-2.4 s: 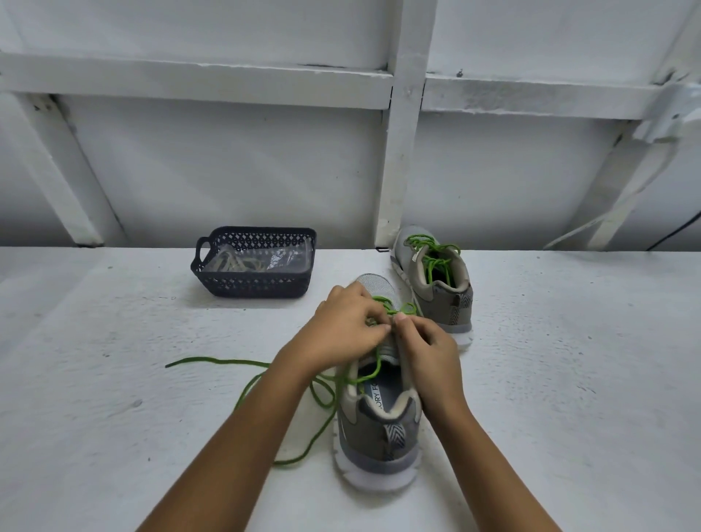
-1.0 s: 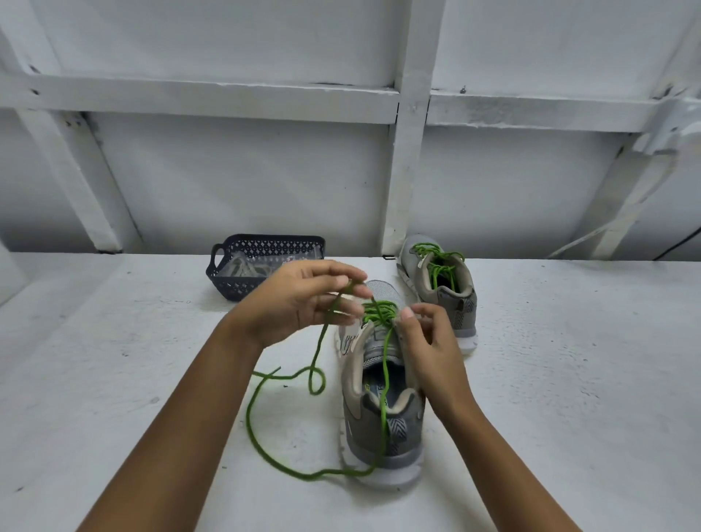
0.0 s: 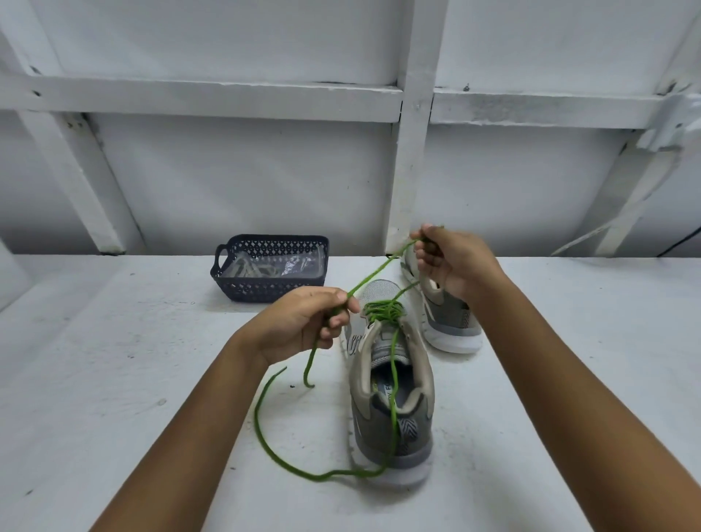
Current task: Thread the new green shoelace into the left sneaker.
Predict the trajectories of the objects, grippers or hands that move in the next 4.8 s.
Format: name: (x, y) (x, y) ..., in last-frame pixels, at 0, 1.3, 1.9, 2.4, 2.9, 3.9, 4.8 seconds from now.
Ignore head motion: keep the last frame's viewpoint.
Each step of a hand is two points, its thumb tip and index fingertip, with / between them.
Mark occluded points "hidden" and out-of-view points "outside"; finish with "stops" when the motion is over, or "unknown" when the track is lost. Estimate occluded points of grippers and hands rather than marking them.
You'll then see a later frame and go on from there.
left hand: (347, 296)/(358, 312) (354, 304)/(360, 300) (359, 315)/(361, 313) (365, 316)/(368, 311) (370, 317)/(373, 312) (365, 339)/(369, 318) (365, 341)/(369, 319)
right hand: (420, 224)/(413, 236) (372, 272)/(386, 303) (377, 321)/(383, 337) (379, 322)/(382, 338) (379, 323)/(380, 336) (406, 317)/(404, 323) (369, 331)/(373, 324)

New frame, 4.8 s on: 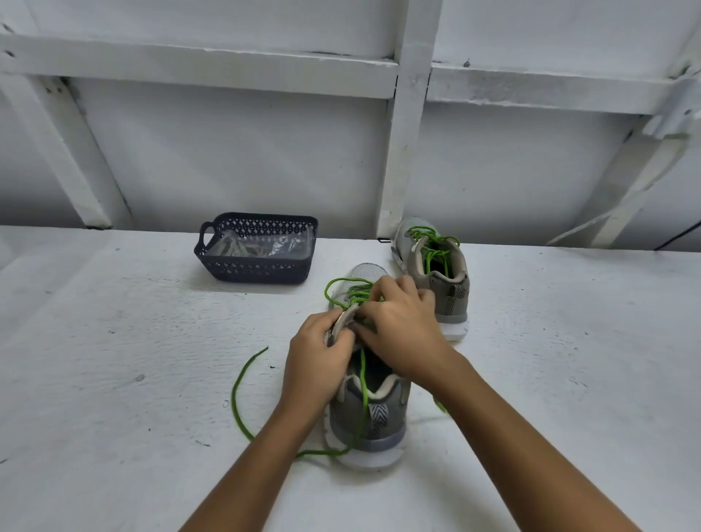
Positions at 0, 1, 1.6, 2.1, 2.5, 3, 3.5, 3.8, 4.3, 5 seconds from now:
green shoelace: (358, 296) (357, 293) (364, 299) (372, 292) (372, 290) (364, 295) (365, 294) (366, 292) stops
left hand: (345, 324)/(351, 303) (345, 324)/(350, 302) (347, 327)/(353, 302) (376, 295)/(372, 301) (387, 295)/(380, 321) (301, 196)/(311, 201) (348, 266)/(353, 274) (401, 310)/(381, 316) (386, 310)/(386, 311) (390, 307)/(388, 308)
right hand: (349, 315)/(355, 308) (358, 309)/(360, 311) (398, 318)/(402, 338) (397, 240)/(395, 232) (393, 240)/(375, 239) (382, 291)/(366, 308) (409, 307)/(392, 300) (413, 294)/(408, 287) (405, 301)/(404, 296) (397, 302)/(396, 298)

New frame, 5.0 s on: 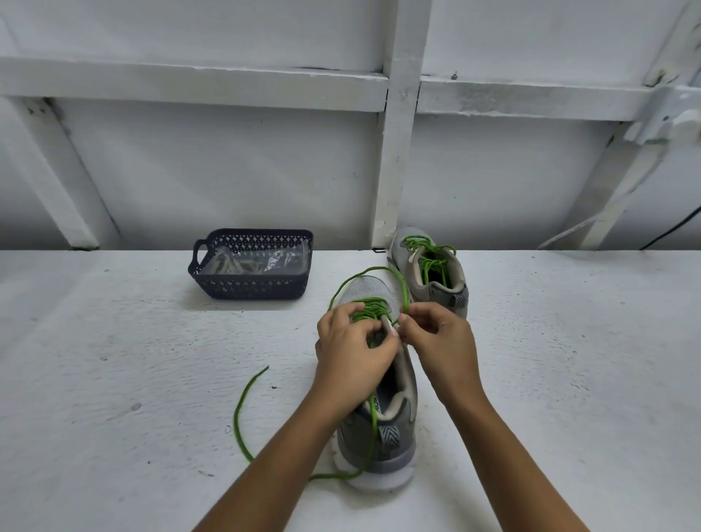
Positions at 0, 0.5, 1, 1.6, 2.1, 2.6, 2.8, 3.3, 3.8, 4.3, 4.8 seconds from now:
green shoelace: (372, 308) (373, 308) (372, 313) (370, 315) (376, 318) (368, 315) (368, 314) (379, 314) (370, 316) (367, 315) (351, 320)
left hand: (392, 321)/(390, 322) (379, 325)/(380, 321) (352, 314)/(356, 324) (341, 293)/(336, 286) (367, 303)/(387, 301) (250, 280)/(269, 273) (296, 292)/(288, 252) (376, 318)/(374, 328) (387, 348)/(383, 375) (355, 303)/(349, 341) (339, 222)/(378, 230)
right hand: (399, 315)/(398, 312) (395, 316)/(387, 319) (391, 323)/(391, 325) (394, 322)/(389, 330) (394, 322)/(390, 325) (394, 322)/(391, 324) (393, 323)/(389, 326) (394, 322)/(391, 323) (395, 323)/(396, 318) (392, 322)/(396, 317) (350, 316)/(338, 313)

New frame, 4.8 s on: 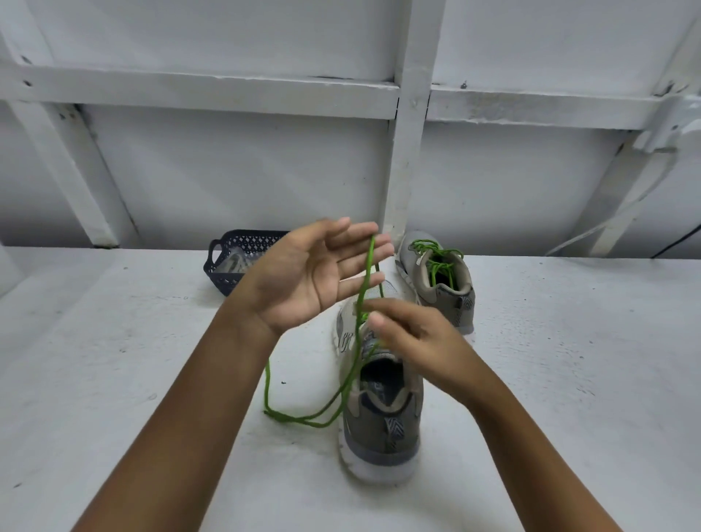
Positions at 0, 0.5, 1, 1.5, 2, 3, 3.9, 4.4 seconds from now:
green shoelace: (360, 316) (379, 310) (376, 311) (368, 307) (366, 307) (367, 308) (374, 310) (376, 313)
left hand: (352, 222)/(388, 231) (363, 290)/(374, 313) (343, 312)/(358, 310) (343, 306)/(350, 301) (357, 317)/(362, 314) (367, 326)/(368, 315) (355, 328)/(363, 327) (356, 328)/(360, 317)
right hand: (360, 312)/(348, 310) (402, 234)/(388, 247) (414, 222)/(404, 226) (358, 316)/(377, 336) (368, 321)/(375, 339) (373, 335)/(364, 329) (442, 288)/(435, 294) (403, 309)/(405, 319)

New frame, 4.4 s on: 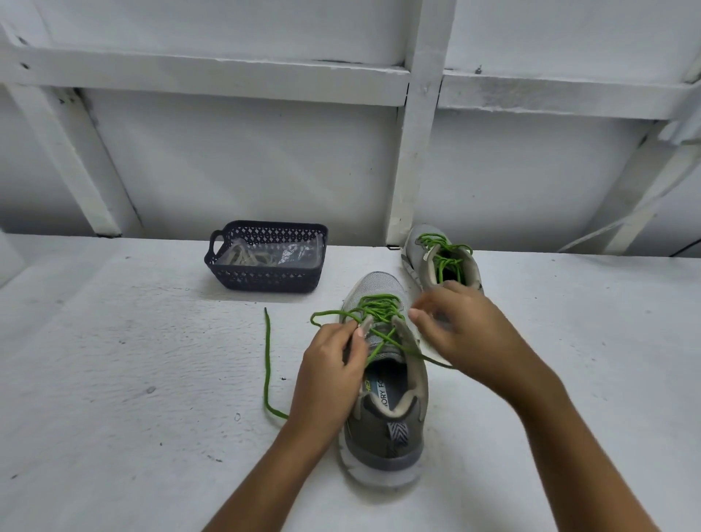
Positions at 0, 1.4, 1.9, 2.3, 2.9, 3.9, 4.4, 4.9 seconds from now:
left hand: (358, 325)/(363, 313) (359, 325)/(356, 307) (362, 326)/(360, 309) (452, 352)/(422, 380) (329, 229)/(348, 242) (406, 330)/(400, 339) (399, 330)/(399, 338) (399, 333)/(401, 325)
right hand: (408, 307)/(409, 317) (382, 335)/(389, 347) (422, 300)/(417, 319) (407, 251)/(387, 246) (387, 318)/(368, 323) (423, 316)/(417, 311) (415, 323)/(413, 319) (414, 332)/(409, 331)

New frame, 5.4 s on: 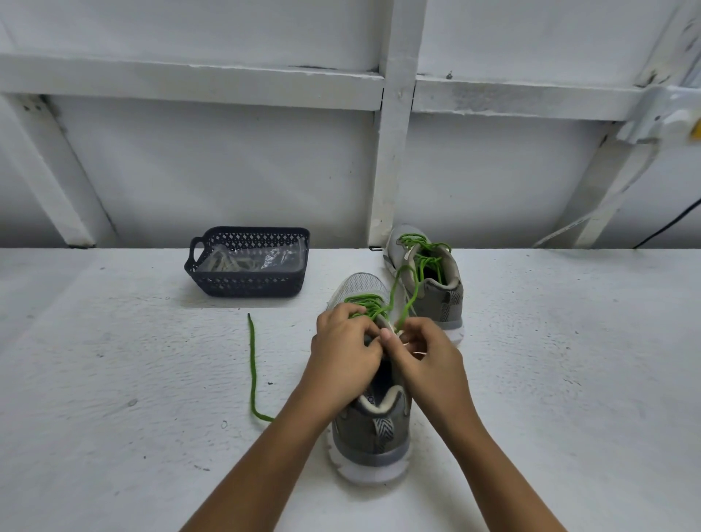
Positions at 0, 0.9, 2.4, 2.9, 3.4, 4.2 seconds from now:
green shoelace: (369, 306) (368, 319) (364, 321) (363, 315) (367, 315) (358, 311)
left hand: (379, 327)/(379, 329) (319, 318)/(323, 307) (337, 356)/(343, 349) (345, 260)/(372, 252) (350, 295)/(369, 307) (325, 315)/(336, 315)
right hand: (383, 330)/(393, 328) (389, 337)/(394, 329) (389, 333)/(395, 330) (344, 354)/(320, 348) (384, 240)/(371, 259) (365, 283)/(371, 299)

